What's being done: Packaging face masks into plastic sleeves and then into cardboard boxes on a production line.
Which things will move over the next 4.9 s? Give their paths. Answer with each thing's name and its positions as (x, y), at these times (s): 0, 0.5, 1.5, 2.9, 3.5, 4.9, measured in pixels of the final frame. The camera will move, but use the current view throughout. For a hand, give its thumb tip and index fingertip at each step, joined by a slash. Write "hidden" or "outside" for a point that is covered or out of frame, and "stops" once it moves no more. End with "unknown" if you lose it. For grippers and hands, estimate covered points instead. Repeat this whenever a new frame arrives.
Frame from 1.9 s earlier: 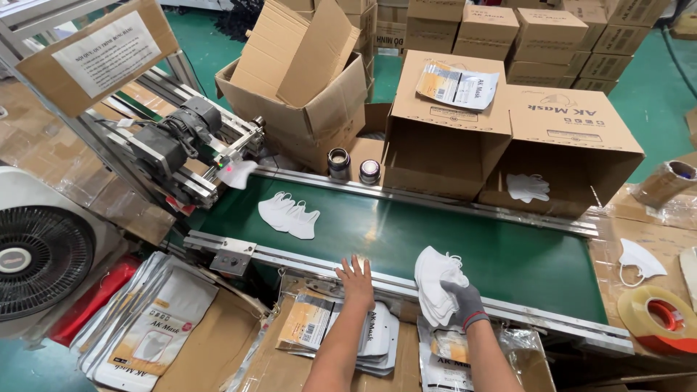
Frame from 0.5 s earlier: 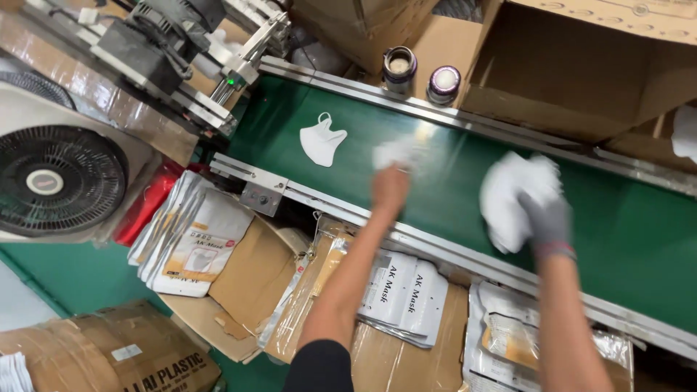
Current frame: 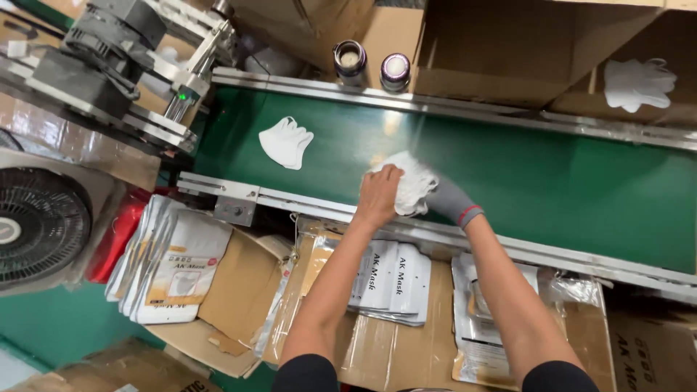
stack of white face masks: (407, 183) (412, 215) (443, 206) (507, 188) (460, 176) (440, 231)
single white face mask: hidden hidden (547, 198) (620, 105) stops
left hand: (396, 197)/(403, 173) (407, 234)/(423, 229) (444, 217)/(439, 201) (479, 178)/(488, 183) (454, 195)/(453, 156) (384, 252)/(380, 248)
right hand: (417, 185)/(420, 160) (455, 186)/(454, 169) (587, 212)/(583, 209) (559, 163)/(548, 152) (461, 190)/(471, 160) (450, 233)/(454, 213)

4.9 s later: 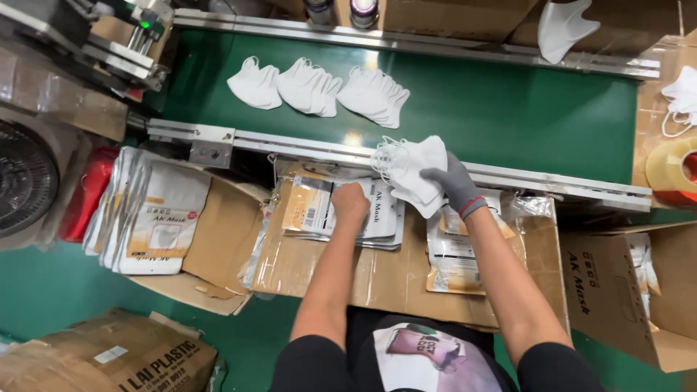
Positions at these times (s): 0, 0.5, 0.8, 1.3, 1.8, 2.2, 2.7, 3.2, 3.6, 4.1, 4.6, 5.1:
stack of white face masks: (414, 171) (382, 203) (405, 208) hidden hidden hidden hidden hidden hidden hidden hidden hidden
AK Mask plastic sleeve: (332, 209) (337, 206) (362, 224) (404, 182) (398, 261) (432, 282) (450, 246) (475, 260) stops
stack of white face masks: (374, 96) (374, 96) (374, 96) (374, 96) (374, 96) (374, 96) (374, 96) (374, 96) (436, 114) (465, 89) (452, 90) (363, 67)
left hand: (362, 202)/(358, 198) (359, 209)/(357, 207) (397, 200)/(396, 199) (408, 219)/(431, 208) (403, 225)/(402, 216) (420, 234)/(414, 234) (399, 199)/(402, 200) (351, 169)/(352, 165) (411, 125)/(389, 118) (415, 107)/(401, 84) (369, 112)/(349, 75) (365, 102)/(355, 88)
right hand: (423, 171)/(427, 153) (395, 209)/(389, 203) (397, 213)/(412, 196) (413, 200)/(419, 187) (426, 235)/(423, 227) (424, 235)/(434, 233) (462, 251)/(467, 235) (529, 205)/(559, 198) (438, 117)/(456, 118) (469, 106)/(474, 95) (462, 101)/(466, 93) (401, 80)/(393, 69)

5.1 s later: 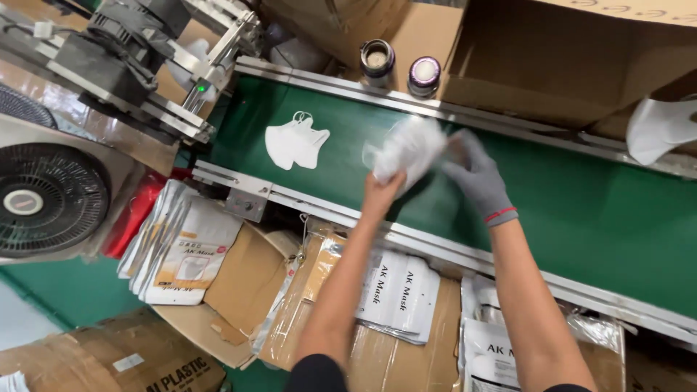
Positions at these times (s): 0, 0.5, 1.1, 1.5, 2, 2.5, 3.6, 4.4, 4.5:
stack of white face masks: (408, 150) (416, 185) (418, 214) (459, 226) (451, 299) (403, 264) (454, 251) (439, 285) (450, 288)
AK Mask plastic sleeve: (359, 281) (359, 281) (359, 281) (370, 276) (379, 292) (379, 292) (366, 276) (374, 283) (371, 281)
left hand: (406, 175)/(398, 158) (413, 189)/(403, 170) (418, 217)/(407, 189) (397, 278)/(391, 274) (413, 240)/(408, 225) (387, 245)/(387, 228) (399, 270)/(399, 268) (408, 283)/(405, 284) (411, 285)/(408, 289)
right hand: (447, 162)/(440, 146) (426, 202)/(431, 165) (429, 207)/(438, 172) (464, 227)/(472, 213) (464, 290)/(462, 265) (554, 237)/(550, 237) (469, 249)/(469, 236) (444, 280)/(454, 261) (451, 279)/(453, 259)

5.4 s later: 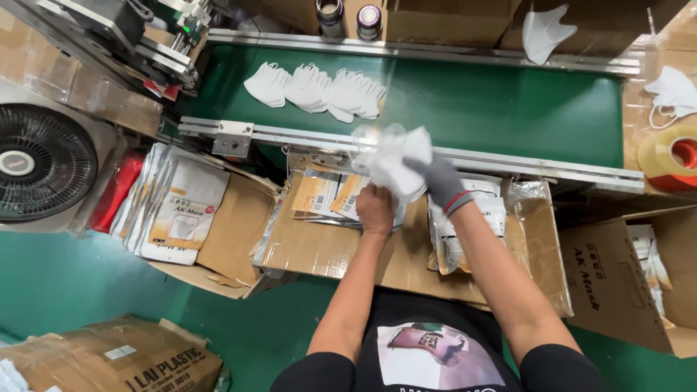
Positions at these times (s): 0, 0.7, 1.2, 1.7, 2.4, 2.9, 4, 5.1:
AK Mask plastic sleeve: (365, 199) (411, 130) (405, 171) (400, 191) (449, 198) (451, 231) hidden hidden
bunch of filled mask packs: (466, 224) (466, 224) (466, 224) (466, 224) (466, 224) (462, 217) (622, 235) (591, 241)
small open AK Mask cardboard box: (632, 278) (632, 278) (632, 278) (632, 278) (632, 278) (632, 278) (632, 278) (582, 255)
left hand: (388, 190)/(384, 190) (417, 181)/(413, 179) (391, 200)/(389, 196) (391, 166)/(389, 170) (417, 159)/(405, 154) (443, 241)/(433, 195) (625, 217)/(636, 207) (580, 258)/(566, 252)
right hand: (410, 159)/(406, 150) (425, 169)/(425, 168) (415, 177)/(409, 161) (406, 182)/(411, 175) (471, 197)/(477, 185) (489, 200)/(474, 199) (591, 235)/(589, 233) (571, 280)/(568, 285)

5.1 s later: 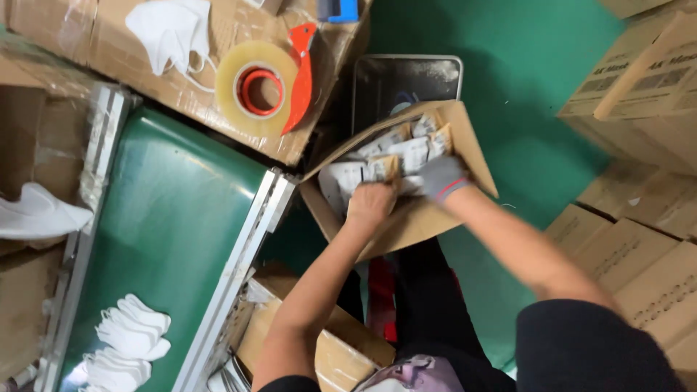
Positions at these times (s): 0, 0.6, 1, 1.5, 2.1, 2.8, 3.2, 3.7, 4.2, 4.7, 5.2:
bunch of filled mask packs: (387, 161) (442, 172) (449, 149) (438, 185) (426, 178) (468, 173) stops
small open AK Mask cardboard box: (397, 180) (463, 184) (467, 170) (447, 215) (435, 190) (473, 150) stops
stack of white face masks: (134, 330) (134, 330) (134, 330) (134, 330) (134, 330) (134, 330) (134, 330) (134, 330) (209, 189) (154, 208) (169, 258)
left hand: (398, 199)/(387, 199) (440, 193)/(440, 184) (422, 203)/(442, 200) (400, 219)/(410, 207) (399, 172)/(409, 150) (358, 266)/(355, 242) (281, 380)/(275, 369) outside (197, 359)/(190, 354) (201, 284)/(176, 285) (146, 317)/(150, 320)
right hand: (422, 177)/(427, 177) (427, 196)/(428, 187) (432, 176)/(431, 171) (422, 209)/(429, 203) (426, 182)/(419, 148) (534, 336)/(535, 323) (479, 313)/(481, 298) (335, 199)/(335, 186) (217, 196)/(222, 162) (162, 239)/(173, 211) (171, 276)/(165, 245)

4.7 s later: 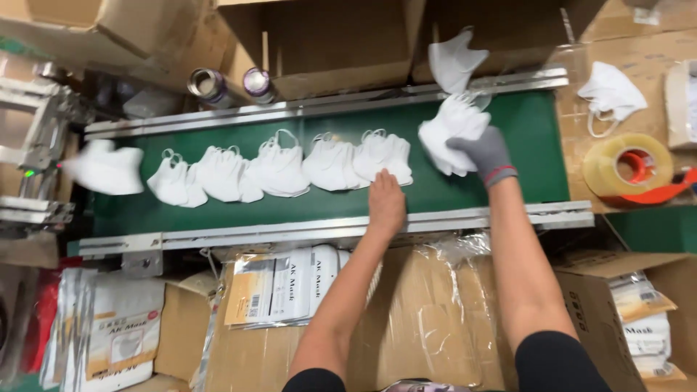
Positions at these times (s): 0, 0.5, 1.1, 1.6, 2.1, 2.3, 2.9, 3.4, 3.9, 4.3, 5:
stack of white face masks: (454, 134) (406, 160) (376, 179) (394, 189) (405, 177) (399, 228) (342, 273) (322, 296) hidden hidden hidden
AK Mask plastic sleeve: (272, 289) (272, 289) (272, 289) (272, 289) (272, 289) (272, 289) (283, 289) (284, 321) (287, 300) (315, 359) (360, 343)
left hand: (401, 193)/(391, 175) (350, 166)/(340, 169) (364, 197)/(357, 174) (390, 202)/(375, 176) (357, 247)/(344, 231) (342, 283)/(342, 286) (304, 269)/(304, 268) (311, 294)/(310, 292) (316, 294)/(314, 275) (320, 331)/(305, 316) (362, 268)/(357, 268)
right hand: (440, 150)/(453, 146) (415, 170)/(427, 153) (387, 192)/(393, 143) (396, 208)/(406, 185) (434, 179)/(434, 171) (426, 210)/(425, 196) (367, 254)/(372, 232) (338, 271)/(347, 255) (335, 294)/(323, 270) (347, 306)/(332, 293) (375, 301)/(371, 289)

